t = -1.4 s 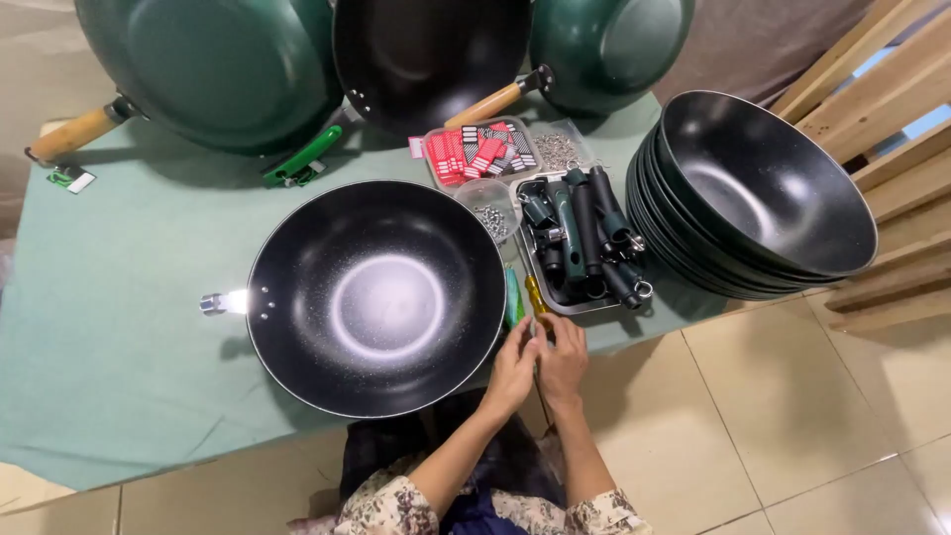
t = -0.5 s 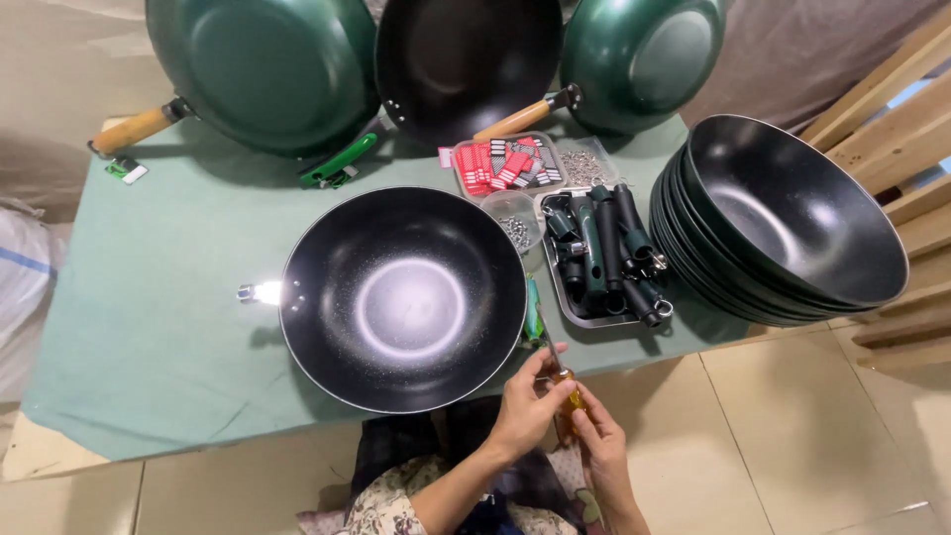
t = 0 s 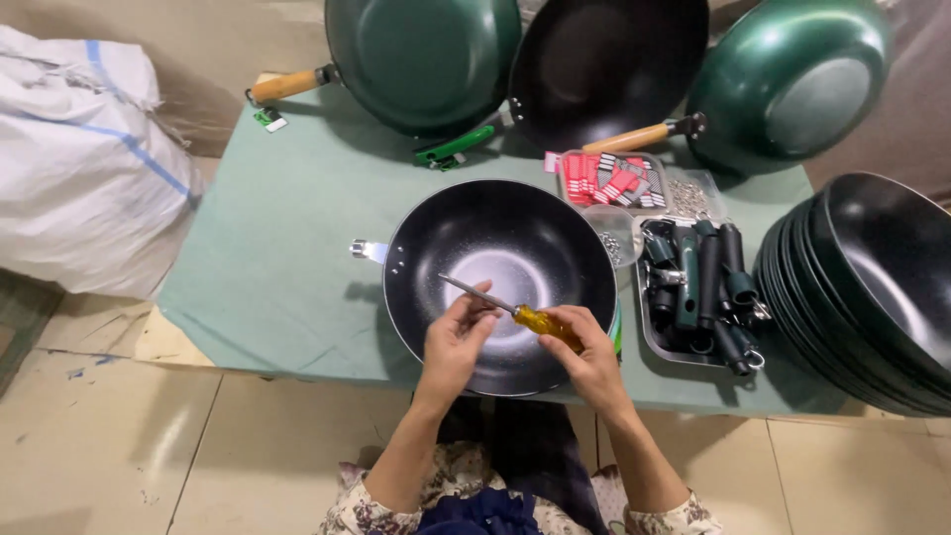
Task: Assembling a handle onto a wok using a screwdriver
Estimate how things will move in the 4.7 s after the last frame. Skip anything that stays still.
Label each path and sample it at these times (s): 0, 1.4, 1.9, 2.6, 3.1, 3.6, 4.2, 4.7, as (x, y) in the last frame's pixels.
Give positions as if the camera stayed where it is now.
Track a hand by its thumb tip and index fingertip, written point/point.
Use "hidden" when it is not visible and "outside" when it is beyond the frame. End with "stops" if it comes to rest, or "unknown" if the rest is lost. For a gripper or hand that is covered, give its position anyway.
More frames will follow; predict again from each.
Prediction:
yellow-handled screwdriver: (520, 314) (472, 261) stops
left hand: (494, 320)/(489, 283) (388, 250)/(400, 259) stops
right hand: (541, 338)/(543, 311) (514, 283)/(494, 249) (505, 251)/(510, 241) (514, 254)/(513, 240) (516, 257)/(516, 252) (514, 263)/(518, 256) (518, 270)/(520, 253) (517, 260)/(517, 254)

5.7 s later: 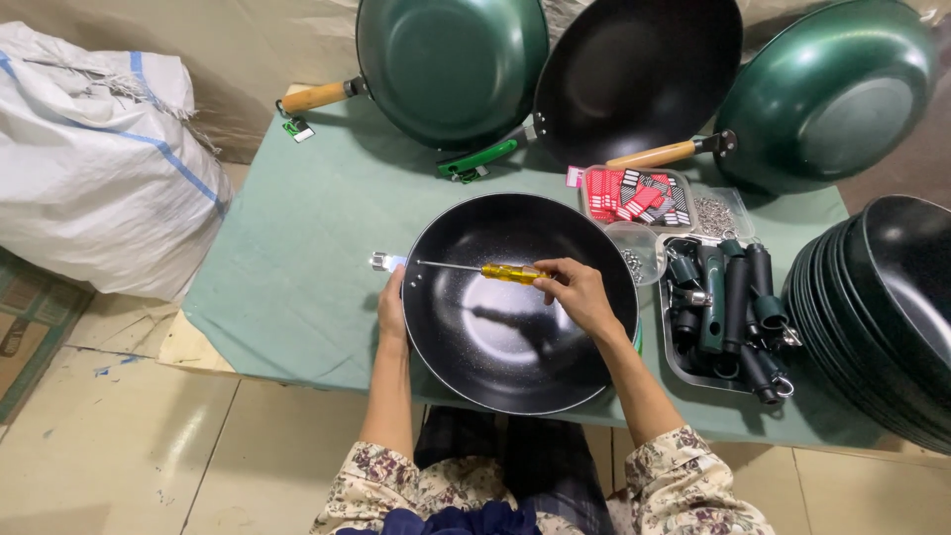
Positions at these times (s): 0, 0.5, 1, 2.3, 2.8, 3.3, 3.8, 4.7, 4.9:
left hand: (409, 265)/(422, 268) (409, 266)/(421, 267) (406, 265)/(418, 268) (405, 267)/(417, 272) (404, 266)/(416, 269) (407, 266)/(422, 269) (410, 285)/(414, 278) stops

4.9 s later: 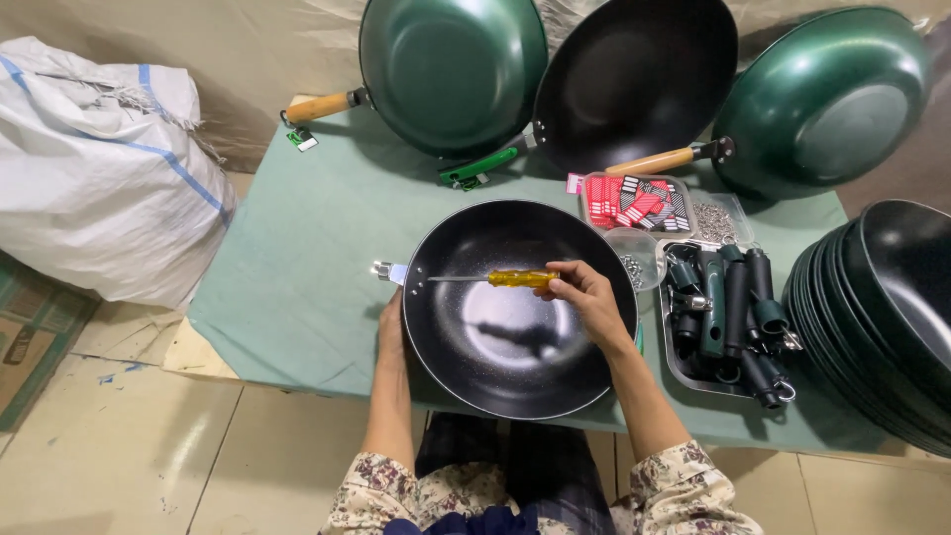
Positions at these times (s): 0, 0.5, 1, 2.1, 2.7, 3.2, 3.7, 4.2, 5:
right hand: (551, 281)/(548, 264) (542, 288)/(540, 269) (541, 288)/(539, 271) (540, 290)/(538, 278) (542, 289)/(538, 277) (544, 294)/(540, 275) (540, 285)/(536, 269) (542, 300)/(538, 278) (541, 298)/(536, 288)

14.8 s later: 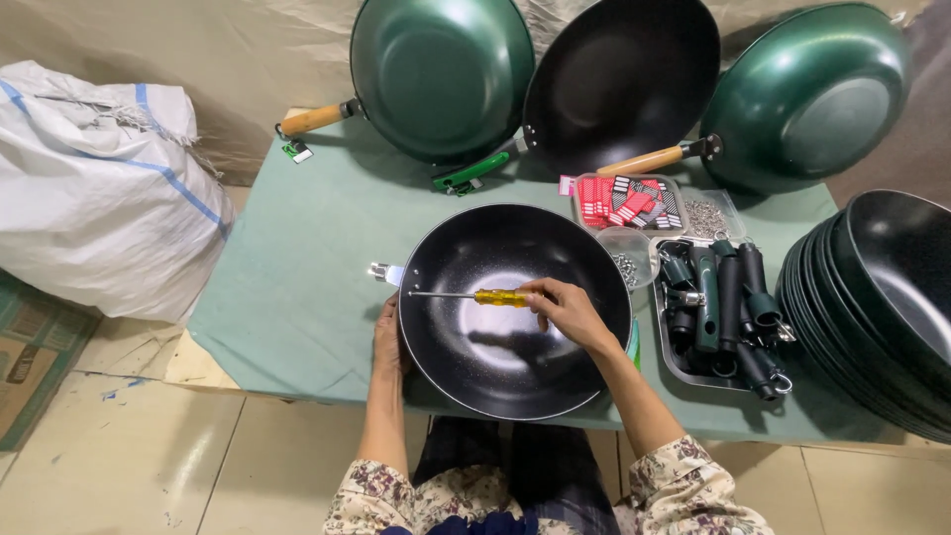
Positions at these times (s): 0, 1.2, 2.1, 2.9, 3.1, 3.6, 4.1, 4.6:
yellow-handled screwdriver: (480, 296) (479, 300) (655, 324) (731, 366) (723, 350) (686, 322) (675, 328) (675, 328)
black wok with metal handle bracket: (514, 312) (514, 310) (515, 309) (515, 309) (515, 309) (517, 308) (511, 310) (486, 320)
left hand: (401, 300)/(405, 297) (397, 300)/(399, 294) (585, 337)/(583, 306) (673, 418)/(686, 408) (661, 419)/(672, 406) (583, 400)/(602, 431) (530, 415)/(553, 426) (375, 336)/(375, 360)
right hand: (528, 298)/(523, 291) (524, 312)/(519, 293) (610, 351)/(617, 330) (667, 423)/(678, 408) (653, 404)/(674, 386) (656, 321)/(659, 312) (623, 306)/(625, 298) (603, 321)/(600, 325)

